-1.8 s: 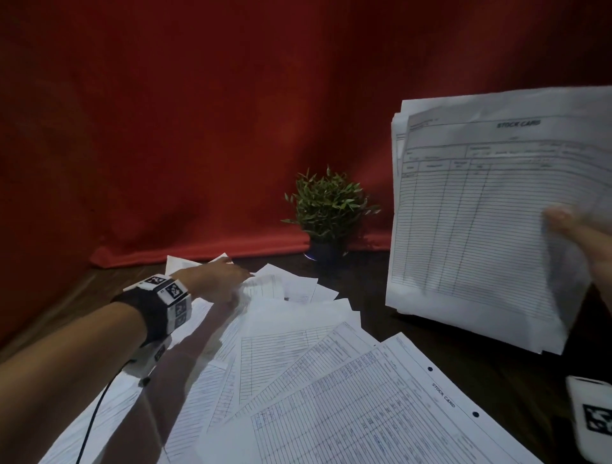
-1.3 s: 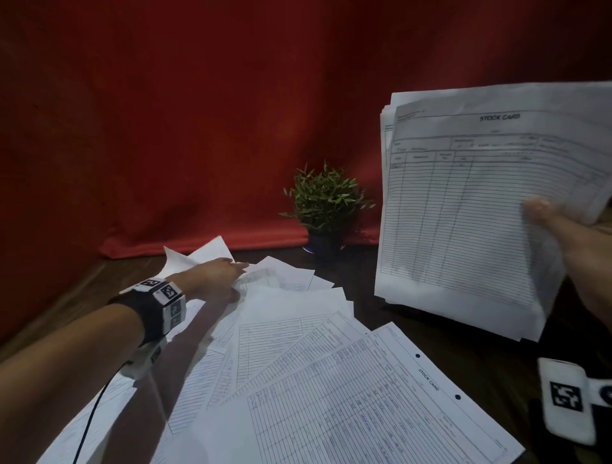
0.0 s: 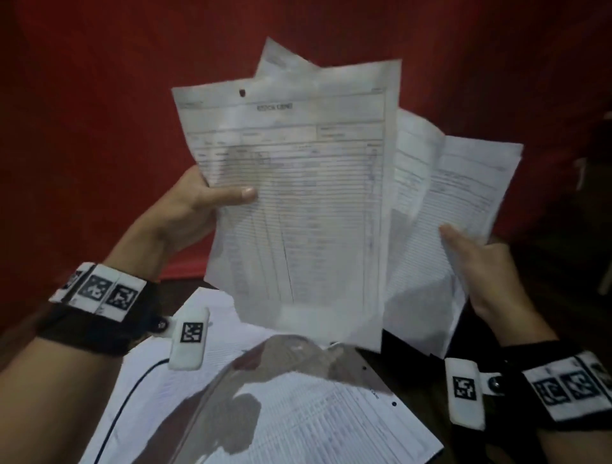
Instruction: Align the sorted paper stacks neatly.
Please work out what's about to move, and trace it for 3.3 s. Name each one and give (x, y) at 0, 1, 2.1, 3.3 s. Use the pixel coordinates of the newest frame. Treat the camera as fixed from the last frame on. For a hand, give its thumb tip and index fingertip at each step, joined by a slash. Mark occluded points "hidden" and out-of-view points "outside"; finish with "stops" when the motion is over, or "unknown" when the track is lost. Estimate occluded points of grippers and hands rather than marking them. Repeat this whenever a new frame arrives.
thick stack of stock cards: (440, 234) (391, 255) (365, 261) (411, 214)
pair of stock card sheets: (296, 206) (367, 255) hidden hidden
left hand: (256, 199)/(272, 172) (330, 236)/(303, 219) (332, 246)/(331, 237) (196, 308)/(189, 309)
right hand: (443, 225)/(439, 227) (443, 225)/(410, 229) (394, 263)/(395, 259) (442, 230)/(437, 234)

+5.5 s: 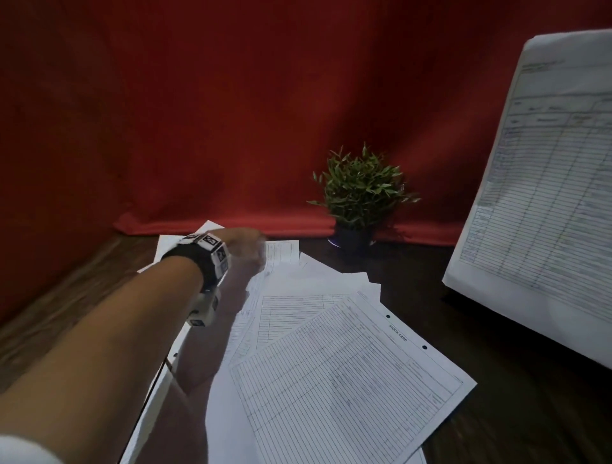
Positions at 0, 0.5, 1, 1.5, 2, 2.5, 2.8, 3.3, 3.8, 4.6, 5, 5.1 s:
thick stack of stock cards: hidden hidden hidden outside (541, 227) (527, 255) (528, 256) (538, 241) (559, 237) (578, 228) (563, 229) (554, 232)
few stock card sheets: hidden hidden hidden (485, 206) (513, 233) hidden hidden hidden hidden hidden hidden hidden
hole-punched stock card sheet: (344, 383) (344, 383) (344, 383) (344, 383) (344, 383) (344, 383) (344, 383) (344, 383) (344, 383) (259, 293) (262, 325) (301, 360)

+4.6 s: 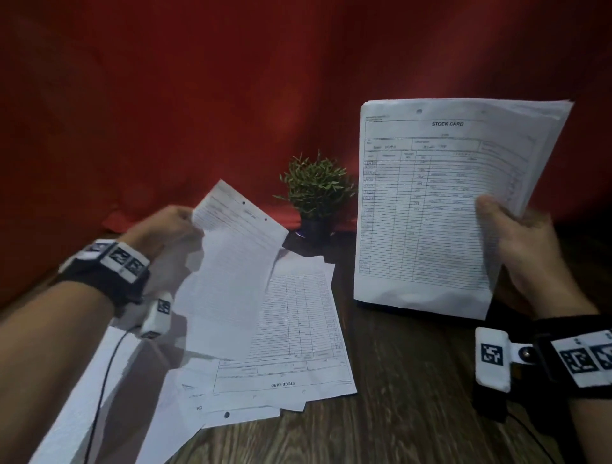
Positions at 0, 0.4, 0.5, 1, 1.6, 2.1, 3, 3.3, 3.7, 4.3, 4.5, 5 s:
thick stack of stock cards: (442, 206) (437, 208) (432, 210) (432, 211) (427, 214) (453, 202) (393, 225) (393, 225) (419, 213) (417, 215) stops
hole-punched stock card sheet: (229, 268) (210, 288) (233, 315) (275, 374) (314, 368) (404, 188) hidden hidden hidden hidden hidden hidden
bunch of stock card sheets: hidden hidden hidden hidden hidden hidden (276, 343) (276, 343) (276, 343) (256, 343) (246, 317) (212, 289)
left hand: (199, 240)/(206, 237) (227, 237)/(234, 235) (260, 264)/(272, 261) (324, 342)/(341, 334) (330, 300)/(336, 296) (322, 168)/(316, 155) (342, 187)/(345, 182) (341, 196)/(346, 195) (283, 320)/(301, 293) (285, 360)/(312, 351) (282, 309)/(296, 309) (240, 286)/(248, 283)
right hand: (481, 196)/(475, 197) (474, 201)/(470, 199) (468, 202)/(466, 200) (467, 203)/(465, 202) (463, 202)/(463, 206) (441, 225)/(437, 222) (441, 213)/(436, 201) (424, 223)/(422, 222) (451, 210)/(448, 216) (445, 213)/(441, 214) (446, 213)/(442, 215) (441, 213)/(441, 220)

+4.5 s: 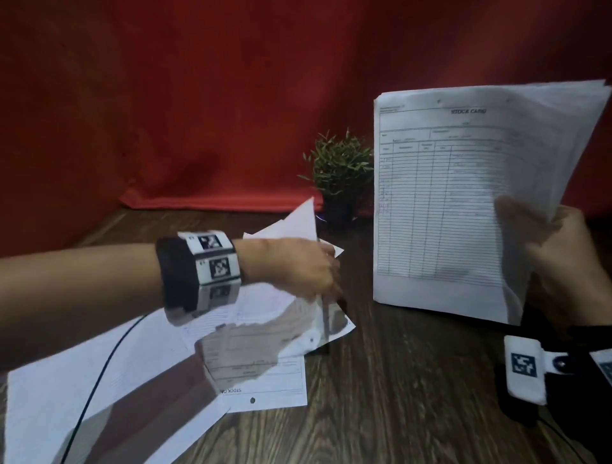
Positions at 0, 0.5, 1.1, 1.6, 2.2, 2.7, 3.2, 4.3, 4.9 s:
thick stack of stock cards: (464, 201) (461, 201) (464, 201) (462, 200) (461, 203) (472, 208) (458, 200) (422, 221) (417, 211)
bunch of stock card sheets: (273, 301) (237, 271) (246, 334) (270, 302) (276, 314) (374, 220) (446, 210) hidden hidden
left hand: (308, 295)/(323, 296) (265, 269)/(272, 266) (281, 326)/(311, 322) (303, 283)/(329, 281) (305, 295)/(327, 287) (361, 174)/(365, 159) (385, 155)/(380, 137) (380, 140)/(346, 114) (384, 201)/(379, 189)
right hand: (500, 200)/(493, 202) (495, 200)/(494, 207) (498, 200)/(493, 200) (498, 200)/(488, 201) (497, 201)/(494, 205) (502, 199)/(498, 203) (514, 224)/(512, 221) (495, 206)/(481, 187) (452, 220)/(450, 221)

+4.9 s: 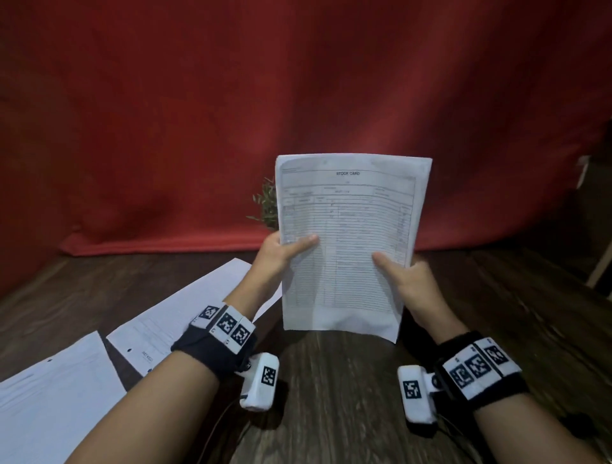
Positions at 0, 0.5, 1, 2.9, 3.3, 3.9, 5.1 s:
thick stack of stock cards: (346, 245) (367, 238) hidden hidden (372, 236) (352, 196) (350, 269)
single white form sheet: (57, 402) (57, 402) hidden hidden (183, 339) (199, 279) hidden
single white form sheet: (186, 311) (186, 311) (186, 311) (186, 311) (192, 294) (211, 295) hidden
left hand: (318, 238)/(315, 227) (198, 352)/(210, 339) unknown
right hand: (374, 252)/(375, 252) (392, 244)/(398, 245) unknown

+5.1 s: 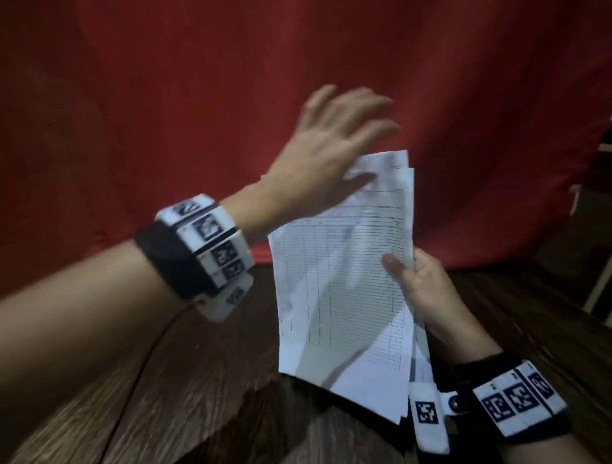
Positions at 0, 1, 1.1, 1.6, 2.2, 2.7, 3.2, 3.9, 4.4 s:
thick stack of stock cards: (346, 282) (316, 284) (312, 280) (317, 292) (315, 268) (311, 266) (298, 277) (317, 278) (315, 271)
left hand: (371, 170)/(389, 129) (260, 237)/(260, 227) (262, 227)/(259, 211) (282, 254)/(283, 240) (286, 261)/(285, 252) (263, 232)/(212, 185) (246, 237)/(246, 232) (263, 282)/(265, 274) (277, 254)/(259, 180)
right hand: (386, 255)/(377, 247) (370, 238)/(373, 230) (368, 221)/(371, 216) (367, 266)/(363, 256) (340, 273)/(340, 271) (342, 269)/(341, 272) (390, 252)/(384, 252) (372, 270)/(373, 270) (341, 237)/(349, 248)

